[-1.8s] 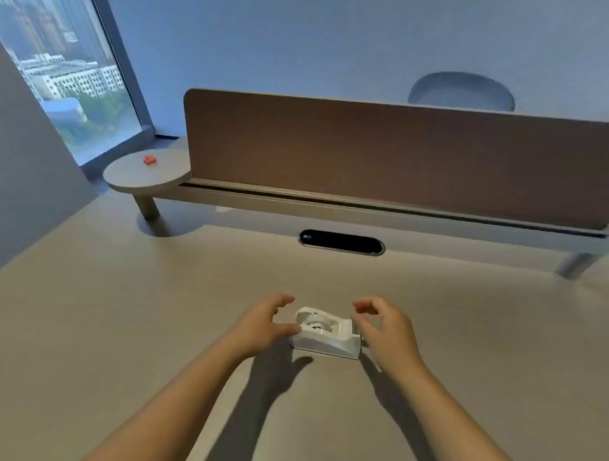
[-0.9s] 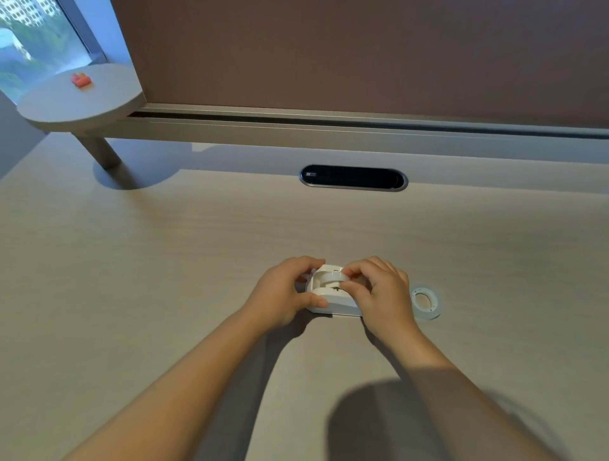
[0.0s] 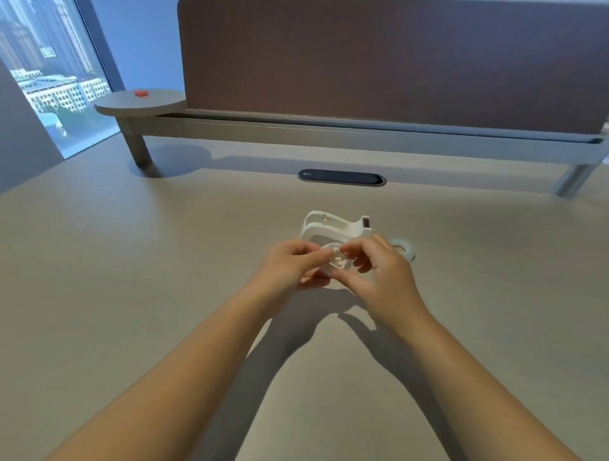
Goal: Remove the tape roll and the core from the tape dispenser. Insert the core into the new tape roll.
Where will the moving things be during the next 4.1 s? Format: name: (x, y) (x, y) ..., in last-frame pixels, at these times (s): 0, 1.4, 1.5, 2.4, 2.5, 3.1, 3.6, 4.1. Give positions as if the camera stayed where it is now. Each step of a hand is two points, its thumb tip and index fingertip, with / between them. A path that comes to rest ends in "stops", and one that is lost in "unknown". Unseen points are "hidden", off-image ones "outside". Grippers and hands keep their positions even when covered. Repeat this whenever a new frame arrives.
thin white tape roll: (334, 258) (345, 287) hidden hidden hidden hidden hidden hidden
white square plastic core: (339, 259) (408, 273) (424, 270) (436, 268) (416, 268) (385, 272) (382, 276) (377, 273)
full translucent tape roll: (402, 250) (402, 250) (402, 250) (393, 265) (380, 271) (372, 270) (372, 276) (369, 273)
left hand: (334, 246)/(337, 259) (347, 259)/(339, 257) (368, 258)/(364, 247) (386, 256)/(399, 262) (372, 261)/(387, 262) (371, 268)/(383, 275) (372, 272)/(380, 278) (368, 265)/(377, 273)
right hand: (325, 260)/(332, 247) (408, 269)/(407, 257) (425, 267)/(422, 257) (430, 264)/(437, 248) (408, 266)/(413, 251) (377, 267)/(381, 255) (374, 275)/(375, 264) (374, 271)/(370, 248)

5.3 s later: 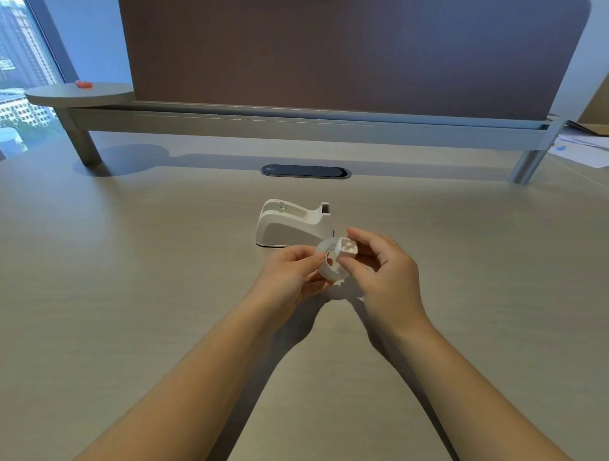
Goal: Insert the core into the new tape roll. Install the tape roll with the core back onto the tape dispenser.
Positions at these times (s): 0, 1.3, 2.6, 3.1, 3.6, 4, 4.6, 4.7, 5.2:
white square plastic core: (346, 249) (340, 262) (321, 247) (303, 235) (288, 224) (277, 195) (281, 207) (281, 208) (283, 212)
full translucent tape roll: (331, 259) (338, 261) (321, 254) (292, 256) (289, 223) (277, 195) (283, 204) stops
left hand: (328, 248)/(340, 254) (342, 257)/(345, 253) (322, 238)/(327, 232) (297, 238)/(306, 251) (282, 206)/(284, 193) (275, 181)/(278, 173) (282, 193)/(285, 185) (285, 198)/(288, 191) (275, 195)/(283, 198)
right hand: (342, 249)/(343, 222) (335, 263)/(335, 250) (329, 244)/(319, 243) (304, 236)/(301, 244) (314, 206)/(308, 209) (299, 221)/(310, 194) (300, 221)/(307, 198) stops

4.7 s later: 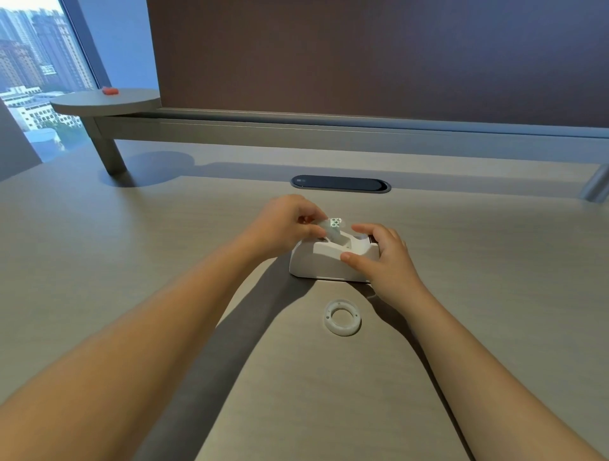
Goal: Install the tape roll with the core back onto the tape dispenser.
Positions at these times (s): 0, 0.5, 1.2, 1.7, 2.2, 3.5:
left hand: (326, 223)/(328, 212) (313, 218)/(322, 221) (301, 223)/(307, 221) (294, 219)/(301, 232) (311, 209)/(312, 222) (337, 249)/(321, 219)
right hand: (341, 250)/(348, 222) (340, 249)/(347, 222) (342, 210)/(336, 214) (321, 215)/(323, 220) (354, 232)/(336, 221) (370, 235)/(379, 249)

